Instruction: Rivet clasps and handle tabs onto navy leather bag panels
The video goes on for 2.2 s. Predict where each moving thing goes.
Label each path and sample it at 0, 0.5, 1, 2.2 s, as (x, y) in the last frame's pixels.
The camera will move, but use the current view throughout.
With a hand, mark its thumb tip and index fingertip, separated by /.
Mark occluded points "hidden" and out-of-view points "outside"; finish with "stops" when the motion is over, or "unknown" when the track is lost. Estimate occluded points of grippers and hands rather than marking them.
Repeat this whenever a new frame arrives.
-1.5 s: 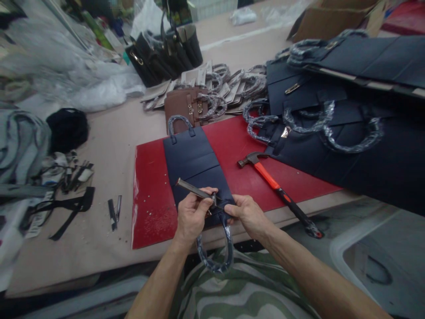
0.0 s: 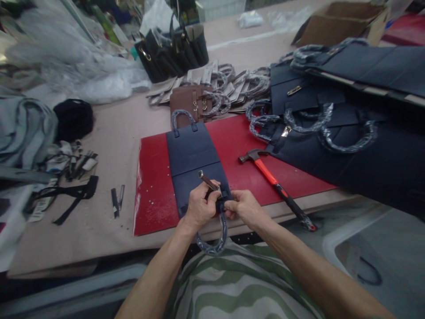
flat steel punch with crossbar: (209, 182) (218, 190) (221, 188) (222, 187)
left hand: (216, 191)/(220, 186) (222, 197)/(226, 191) (224, 196)/(228, 192) (224, 196)/(227, 194)
right hand: (226, 205)/(224, 205) (263, 192)/(264, 190) unknown

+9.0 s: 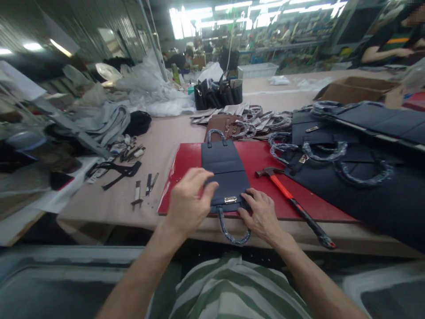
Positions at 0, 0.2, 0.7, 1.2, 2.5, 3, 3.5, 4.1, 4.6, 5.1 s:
black flat chisel: (149, 184) (149, 184) (149, 184) (149, 184) (147, 179) (144, 177) (211, 189) (217, 197) (219, 195) (224, 195)
shiny metal clasp plate: (230, 200) (230, 200) (223, 218) (215, 222) hidden hidden hidden hidden hidden hidden
left hand: (217, 189)/(218, 182) (218, 203)/(219, 200) (211, 208)/(218, 207) (208, 210)/(217, 209) (151, 186)/(148, 187) (150, 182)/(147, 184) (217, 193)/(215, 189) (222, 199)/(223, 196) (223, 198)/(225, 195) (226, 199)/(229, 196)
right hand: (243, 206)/(241, 195) (247, 202)/(241, 197) (247, 207)/(245, 208) (252, 203)/(243, 205) (242, 202)/(242, 203) (243, 204)/(243, 204) (243, 203)/(243, 204) (243, 204)/(243, 204) (243, 204)/(244, 204) (269, 192)/(268, 190)

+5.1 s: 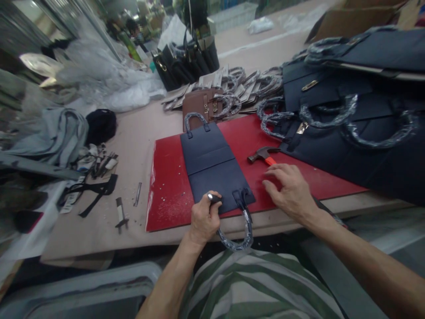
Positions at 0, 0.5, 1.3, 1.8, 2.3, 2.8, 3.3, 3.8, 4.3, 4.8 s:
claw hammer with orange and black handle: (274, 165) (293, 194) (279, 204) (285, 177) (292, 188) stops
black flat chisel: (214, 198) (212, 202) (213, 207) (217, 203) (215, 202) (210, 195) (201, 194) (205, 196) (204, 198) (201, 208)
left hand: (217, 201)/(220, 197) (218, 202)/(221, 198) (219, 201)/(222, 197) (221, 203)/(222, 198) (218, 204)/(220, 200) (215, 201)/(217, 198) (206, 201)/(206, 196) (209, 203)/(210, 197) (209, 205)/(209, 199) (208, 213)/(208, 207)
right hand: (266, 182)/(264, 178) (272, 180)/(277, 182) (267, 208)/(268, 212) (270, 181)/(268, 173) (236, 209)/(231, 189) (235, 209)/(231, 189) (235, 208)/(231, 189) (235, 208)/(230, 188) (246, 217)/(246, 197) (245, 213)/(242, 227)

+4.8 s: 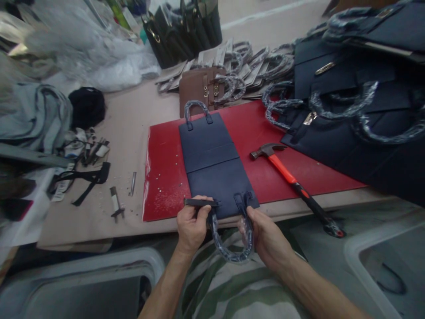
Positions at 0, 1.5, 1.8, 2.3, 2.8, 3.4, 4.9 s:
claw hammer with orange and black handle: (294, 183) (294, 183) (294, 183) (294, 183) (294, 183) (294, 183) (294, 202)
black flat chisel: (200, 203) (196, 203) (200, 205) (204, 210) (200, 206) (203, 202) (216, 197)
left hand: (207, 206)/(207, 199) (206, 204)/(205, 198) (208, 207)/(209, 199) (211, 210)/(211, 204) (208, 208)/(207, 201) (209, 200)/(214, 196) (216, 197)/(221, 194)
right hand: (245, 207)/(241, 220) (224, 214)/(226, 222) (224, 214)/(226, 221) (224, 213)/(225, 222) (224, 214)/(225, 222) (221, 206)/(220, 215) (272, 216)/(282, 224)

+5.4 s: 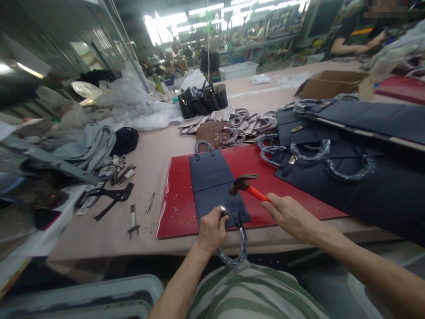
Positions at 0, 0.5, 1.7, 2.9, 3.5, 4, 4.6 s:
black flat chisel: (223, 212) (223, 209) (152, 198) (157, 206) (160, 207) stops
thin silver punch: (151, 203) (151, 203) (151, 203) (151, 203) (153, 191) (209, 203) (213, 207)
left hand: (224, 215)/(227, 212) (223, 212)/(226, 210) (158, 205)/(158, 210) (157, 202)/(152, 204) (160, 196)/(157, 198) (216, 206)/(215, 207) (217, 208)/(219, 209)
right hand: (264, 201)/(265, 209) (232, 220)/(230, 201) (230, 223)/(229, 202) stops

